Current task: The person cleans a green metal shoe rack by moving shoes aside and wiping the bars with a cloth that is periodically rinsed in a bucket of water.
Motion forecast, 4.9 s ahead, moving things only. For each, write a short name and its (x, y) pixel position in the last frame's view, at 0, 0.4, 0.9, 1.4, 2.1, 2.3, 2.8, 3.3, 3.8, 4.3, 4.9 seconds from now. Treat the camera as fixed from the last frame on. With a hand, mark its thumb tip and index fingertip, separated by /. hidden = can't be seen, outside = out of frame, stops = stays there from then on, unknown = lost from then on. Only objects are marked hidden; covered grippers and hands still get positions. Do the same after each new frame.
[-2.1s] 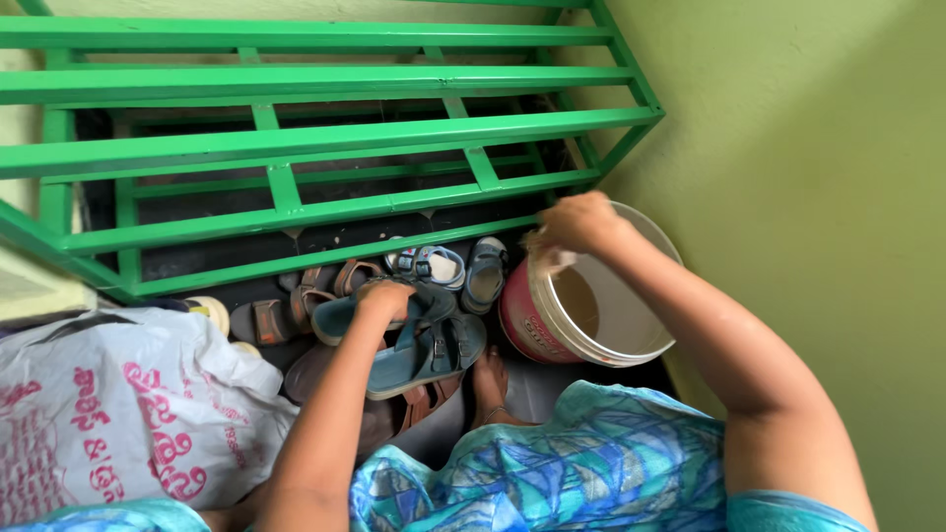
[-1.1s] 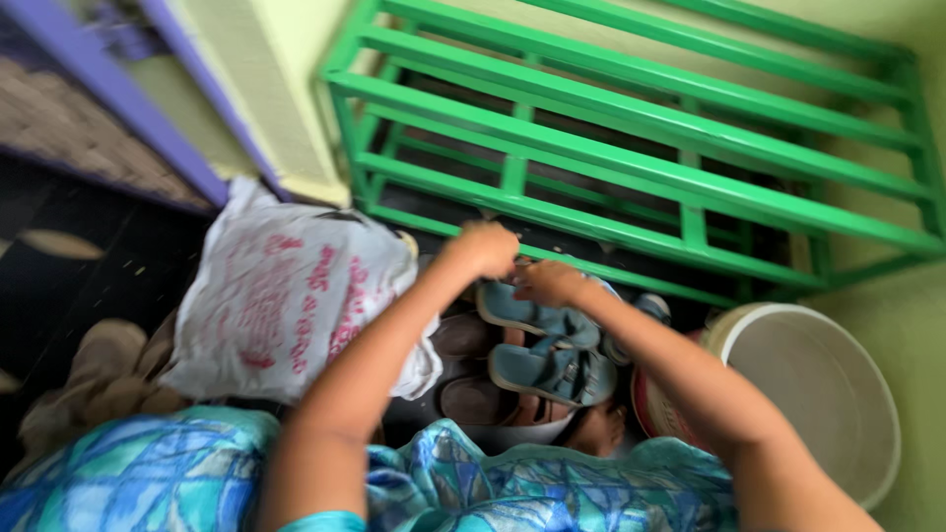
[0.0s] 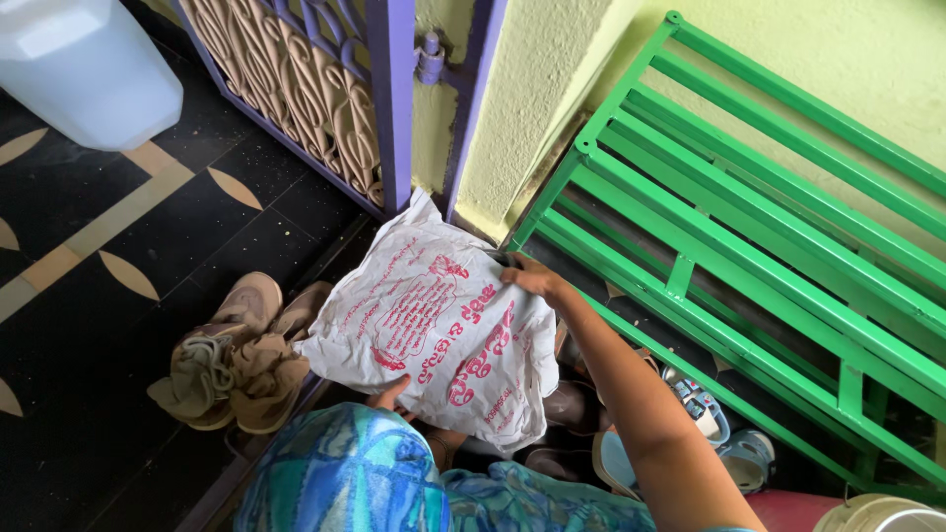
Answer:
white plastic bag with pink print: (436, 325) (434, 337) (443, 336) (541, 303) (768, 194) (733, 159) (804, 150) (812, 145) (751, 182) stops
pair of grey and navy sneakers: (522, 320) (522, 320) (522, 320) (522, 320) (522, 320) (522, 320) (522, 320) (522, 320) (475, 337) (469, 327) (644, 457)
left hand: (350, 412)/(345, 405) (357, 416)/(352, 406) (406, 374)/(404, 366) (463, 297)/(471, 261) (696, 107)/(675, 117) (669, 73)/(641, 73) (682, 237)/(760, 197) (657, 190)/(732, 181) (595, 238)/(648, 219) (550, 192)/(569, 172) (591, 189)/(626, 165)
right hand: (503, 278)/(512, 254) (507, 316)/(503, 276) (521, 336)/(512, 296) (708, 367)/(707, 287) (895, 224)/(861, 210) (860, 172)/(829, 174) (781, 249)/(862, 178) (766, 228)/(860, 157) (521, 367)/(516, 317) (515, 326)/(511, 319) (761, 506)/(737, 468)

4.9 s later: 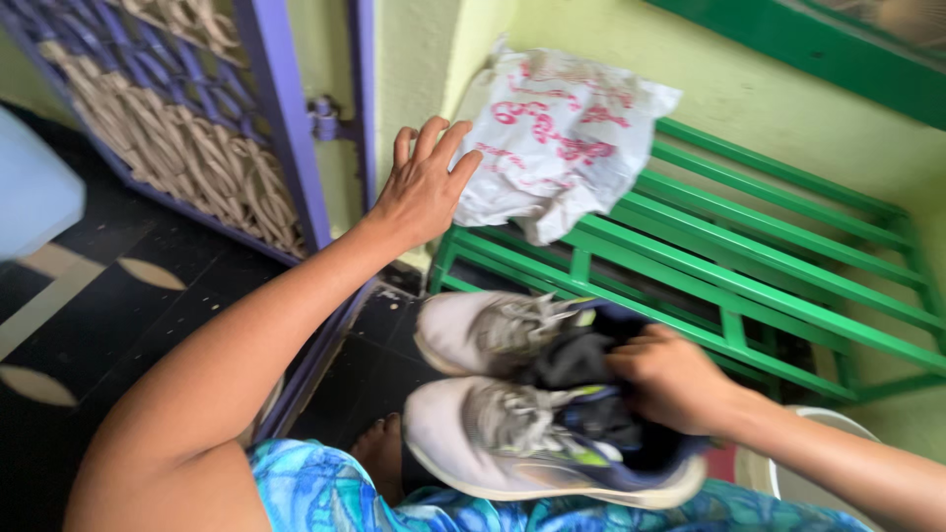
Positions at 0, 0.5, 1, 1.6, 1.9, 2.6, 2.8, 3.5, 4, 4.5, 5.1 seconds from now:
pair of grey and navy sneakers: (547, 396) (668, 97) (560, 53) (568, 49) stops
pair of beige shoes with socks: (228, 375) (228, 375) (228, 375) (228, 375) (228, 375) (222, 436) (213, 429) (197, 436) (210, 418) (251, 387) (469, 333)
left hand: (449, 182)/(471, 158) (525, 156)/(513, 135) (519, 170)/(522, 169) (472, 179)/(485, 184) (306, 261)/(312, 252) (254, 475)/(218, 443) (248, 469)/(216, 444) (202, 437)/(173, 438) (215, 427)/(187, 404) (257, 406)/(247, 385) (447, 348)/(452, 337)
right hand: (638, 403)/(614, 378) (744, 139)/(764, 122) (576, 1)/(593, 0) (545, 78)/(540, 65) (443, 246)/(426, 232) (441, 317)/(426, 307) (435, 343)/(417, 331) (428, 352)/(415, 348) (426, 358)/(414, 355) (425, 374)/(410, 365) (544, 321)/(544, 323)

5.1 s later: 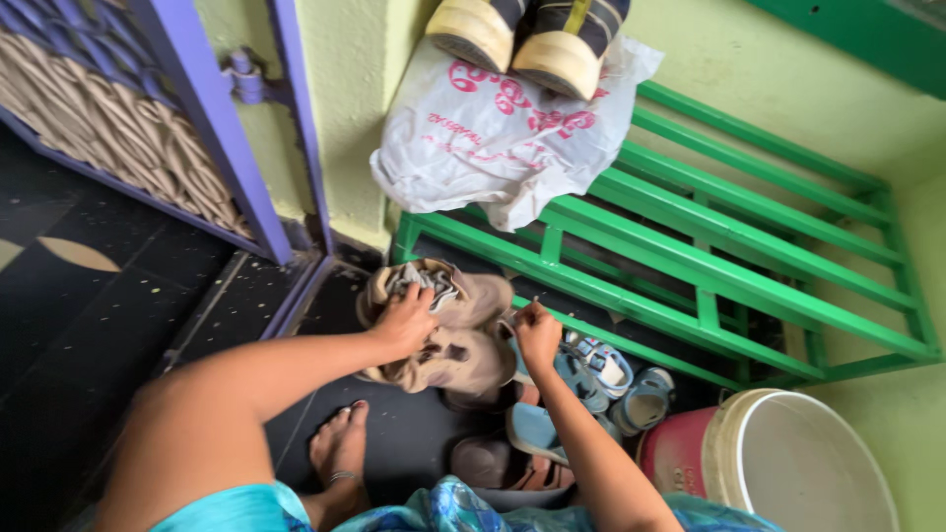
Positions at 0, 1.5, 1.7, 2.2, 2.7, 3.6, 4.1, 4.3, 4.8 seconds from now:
pair of beige shoes with socks: (440, 328) (474, 258) (466, 256) (474, 252) (474, 232) stops
teal two-strap sandal: (576, 378) (576, 378) (576, 378) (576, 378) (576, 378) (569, 378) (554, 364) (558, 367) (468, 334)
teal two-strap sandal: (544, 432) (544, 432) (544, 432) (544, 432) (544, 432) (568, 426) (587, 424) (578, 424) (497, 373)
left hand: (419, 340)/(425, 329) (455, 279)/(418, 260) (454, 272)/(420, 249) (454, 254)/(428, 230) (488, 286)/(481, 259) (558, 374)/(556, 363) (550, 380)/(550, 373) (545, 377)/(542, 369) (434, 336)/(433, 335)
right hand: (522, 314)/(521, 316) (474, 314)/(506, 284) (480, 299)/(506, 268) (489, 266)/(493, 253) (573, 306)/(573, 301) (551, 415)/(550, 417) (584, 395)/(592, 387) (581, 404)/(584, 404) (492, 350)/(497, 341)

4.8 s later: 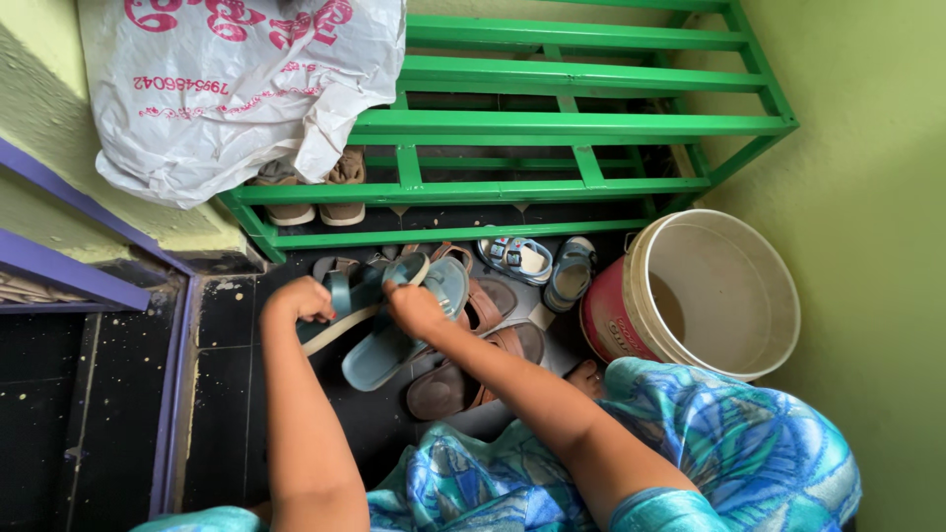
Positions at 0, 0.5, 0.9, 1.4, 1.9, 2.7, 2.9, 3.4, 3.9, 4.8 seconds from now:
teal two-strap sandal: (362, 299) (282, 313) (284, 308) (278, 315) stops
teal two-strap sandal: (402, 328) (327, 330) (230, 387) stops
small brown strap sandal: (337, 270) (337, 270) (337, 270) (374, 276) (368, 278) (422, 295) (413, 281) (387, 276) (399, 274) (384, 209)
small brown strap sandal: (425, 255) (425, 255) (425, 255) (425, 255) (421, 252) (450, 268) (462, 271) (450, 264) (439, 270) (434, 204)
large brown leather sandal: (480, 306) (480, 306) (442, 317) (452, 343) (443, 351) stops
left hand: (335, 313)/(334, 312) (268, 317)/(255, 305) (284, 309)/(276, 304) (403, 289)/(395, 267) (366, 293)/(351, 299) (425, 309)/(418, 326) (404, 287)/(403, 302) (351, 285)/(353, 296) (376, 291)/(372, 303) (378, 228)/(376, 232)
right hand: (391, 304)/(393, 292) (340, 353)/(329, 325) (415, 337)/(405, 320) (429, 366)/(430, 357) (444, 285)/(438, 264) (478, 274)/(484, 269) (484, 292)/(488, 287) (467, 285)/(470, 279) (442, 270)/(452, 265) (429, 233)/(442, 236)

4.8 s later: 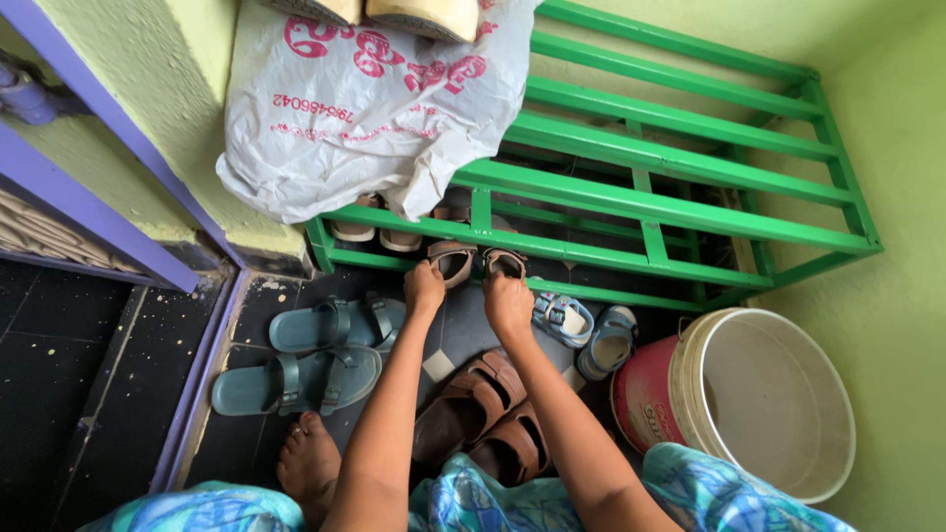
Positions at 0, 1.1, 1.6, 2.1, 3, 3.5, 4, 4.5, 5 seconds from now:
small brown strap sandal: (451, 251) (447, 225) stops
small brown strap sandal: (501, 257) (490, 237) stops
left hand: (436, 265)/(432, 268) (342, 273)/(351, 268) (328, 337)/(335, 323) (379, 306)/(383, 305) (553, 358)/(559, 341) (589, 352)/(595, 345) (679, 377)/(686, 368) (730, 375)/(737, 369) (658, 305)/(666, 298)
right hand: (486, 281)/(496, 287) (455, 283)/(445, 276) (438, 283)/(435, 281) (496, 293)/(498, 285) (558, 332)/(554, 323) (604, 341)/(597, 324) outside outside outside

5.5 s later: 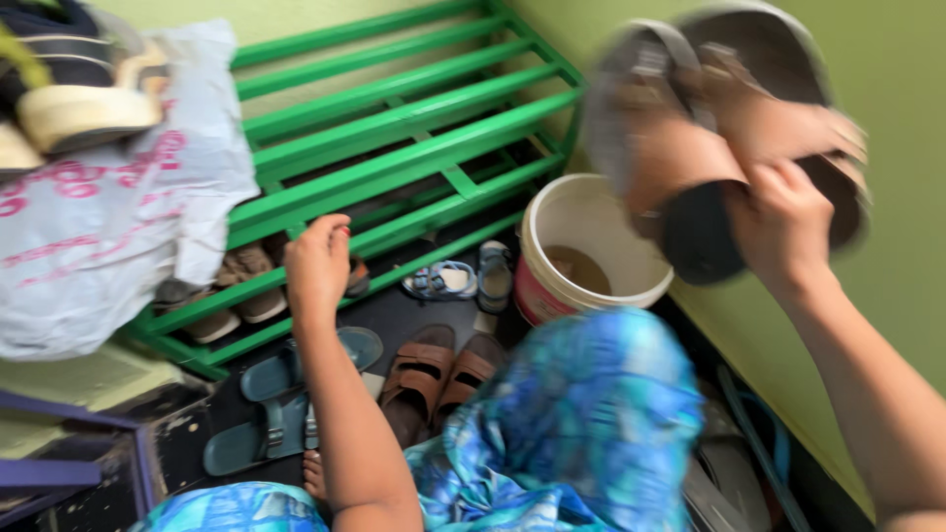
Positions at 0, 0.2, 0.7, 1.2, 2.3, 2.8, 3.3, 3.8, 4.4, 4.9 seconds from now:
pair of black and tan thong sandals: (724, 140) (491, 190) (465, 312) (478, 229) (508, 177) stops
blue flip-flop: (664, 431) (664, 431) (664, 431) (664, 431) (664, 431) (664, 431) (664, 431) (666, 404) (757, 439) (766, 282)
blue flip-flop: (761, 436) (761, 436) (761, 436) (761, 436) (761, 436) (761, 436) (761, 436) (761, 436) (773, 407) (793, 203)
left hand: (341, 225)/(342, 216) (307, 247)/(306, 236) (361, 255)/(356, 243) (427, 287)/(431, 289) (460, 273)/(458, 269) (569, 217)/(584, 182) (770, 307)/(765, 306) (674, 290)/(668, 290) (647, 297)/(645, 294) (464, 173)/(464, 154)
right hand: (734, 189)/(745, 172) (544, 210)/(547, 202) (465, 318)/(473, 319) (483, 211)/(487, 217) (485, 277)/(482, 278) (590, 215)/(574, 182) (808, 401)/(811, 387) (666, 412)/(672, 401) (775, 439)/(792, 434) (810, 260)/(828, 254)

